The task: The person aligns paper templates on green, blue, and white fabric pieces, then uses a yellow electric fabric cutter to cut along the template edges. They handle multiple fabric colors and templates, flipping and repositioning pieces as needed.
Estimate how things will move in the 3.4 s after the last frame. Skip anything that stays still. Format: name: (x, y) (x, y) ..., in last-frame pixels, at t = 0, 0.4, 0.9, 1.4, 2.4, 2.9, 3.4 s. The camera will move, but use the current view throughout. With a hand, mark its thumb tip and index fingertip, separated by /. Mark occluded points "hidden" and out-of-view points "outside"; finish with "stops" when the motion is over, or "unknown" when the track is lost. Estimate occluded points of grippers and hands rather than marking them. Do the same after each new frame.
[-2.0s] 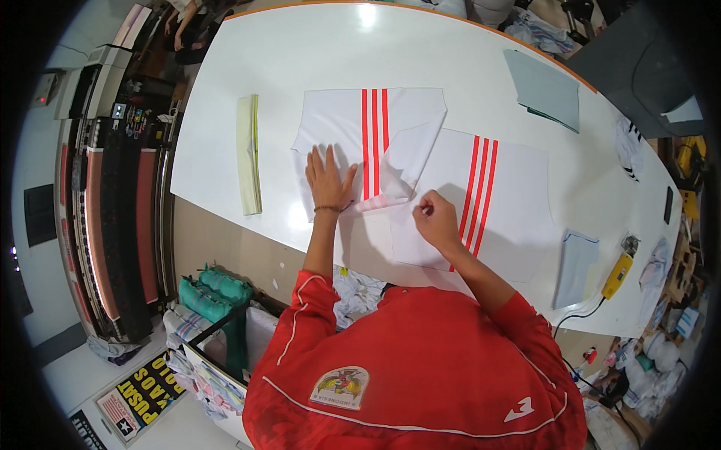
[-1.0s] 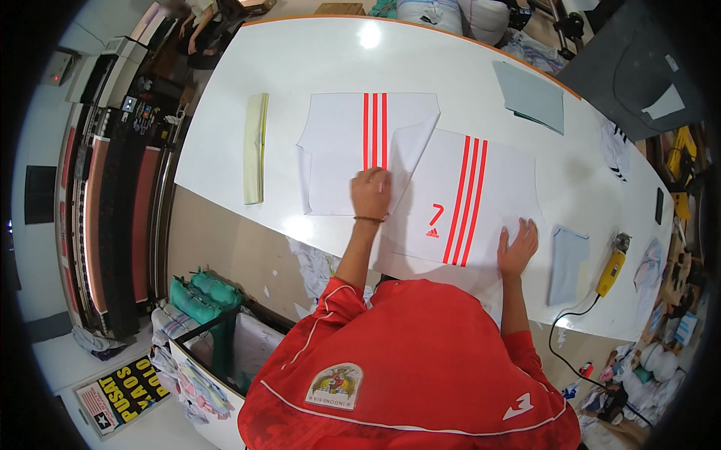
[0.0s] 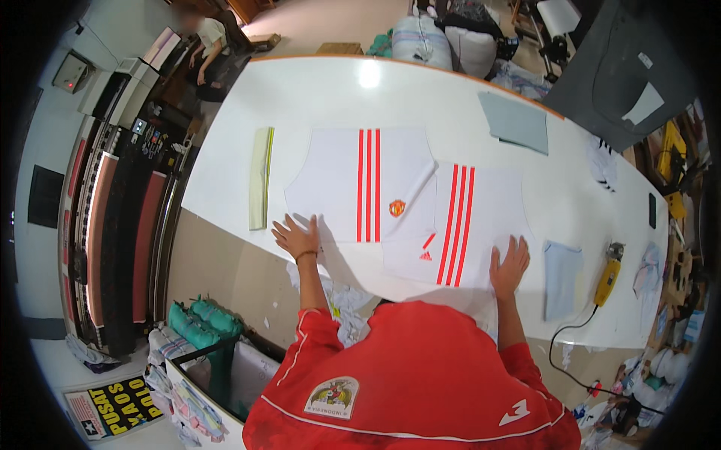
left hand: (319, 218)/(286, 213) (347, 226)/(312, 205) (393, 237)/(384, 213) (431, 260)/(431, 239) (325, 224)/(309, 214) (364, 237)/(361, 233) (370, 179)/(367, 161)
right hand: (498, 250)/(515, 236) (499, 247)/(515, 235) (499, 248)/(516, 234) (466, 248)/(481, 228) (504, 265)/(522, 250) (507, 282)/(521, 270) (507, 281)/(521, 271)

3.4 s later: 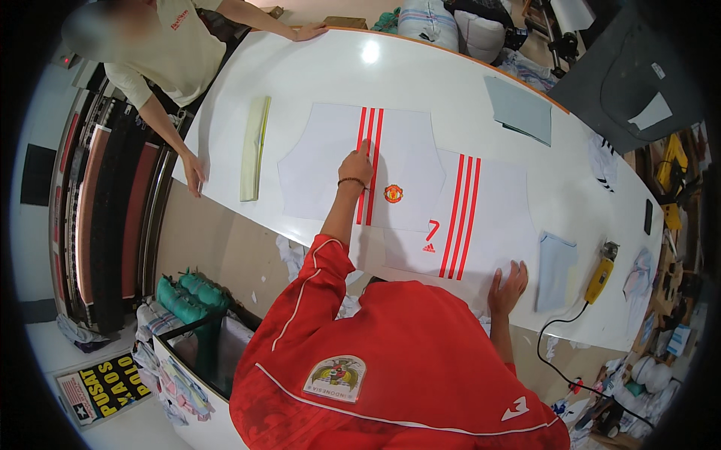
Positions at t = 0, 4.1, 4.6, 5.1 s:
right hand: (500, 272)/(515, 263) (499, 271)/(513, 262) (510, 271)/(526, 266) (513, 266)/(531, 264)

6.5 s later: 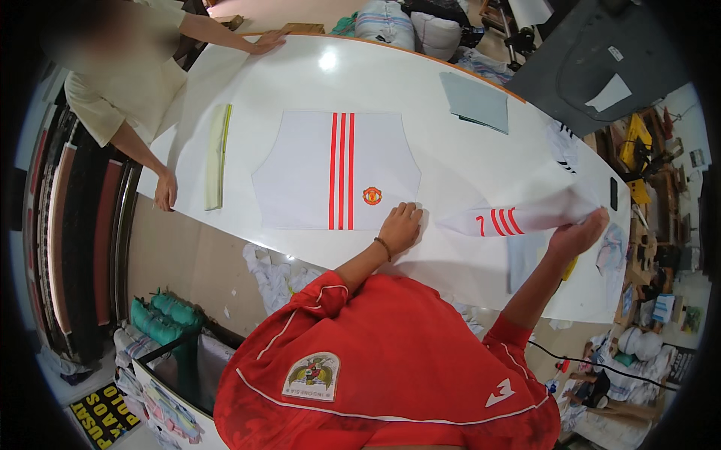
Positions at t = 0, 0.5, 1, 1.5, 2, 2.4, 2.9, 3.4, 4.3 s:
white striped shorts panel with number 7: (520, 216) (495, 218) (460, 205) (387, 161) (370, 100) (362, 153) (364, 177) (364, 185) (363, 184)
left hand: (416, 229)/(419, 212) (503, 215)/(503, 175) (463, 160)/(470, 151) (303, 73)/(295, 83) (243, 105)/(250, 104) (285, 188)/(291, 191) (290, 217)/(290, 211) (289, 227)/(289, 221) (288, 229)/(280, 226)
right hand: (598, 209)/(596, 200) (504, 199)/(514, 190) (469, 244)/(473, 231) (489, 148)/(494, 144) (478, 139)/(475, 118) (444, 187)/(434, 184) (434, 219)/(435, 215) (438, 227)/(438, 223) (433, 230)/(442, 220)

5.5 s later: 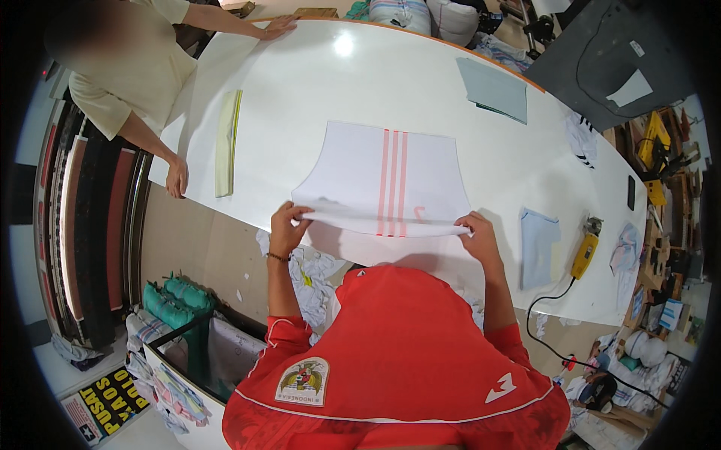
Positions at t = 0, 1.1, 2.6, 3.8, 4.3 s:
white striped shorts panel with club crest: (385, 186) (389, 145) (460, 128) (451, 189) (453, 204)
white striped shorts panel with number 7: (385, 182) (386, 160) (431, 122) (430, 190) (429, 205)
left hand: (309, 223)/(308, 208) (368, 168)/(367, 161) (396, 73)/(384, 65) (396, 216)/(396, 209) (392, 227)/(394, 218)
right hand: (461, 233)/(459, 223) (392, 205)/(397, 196) (473, 115)/(482, 111) (442, 231)/(447, 226) (468, 240)/(476, 237)

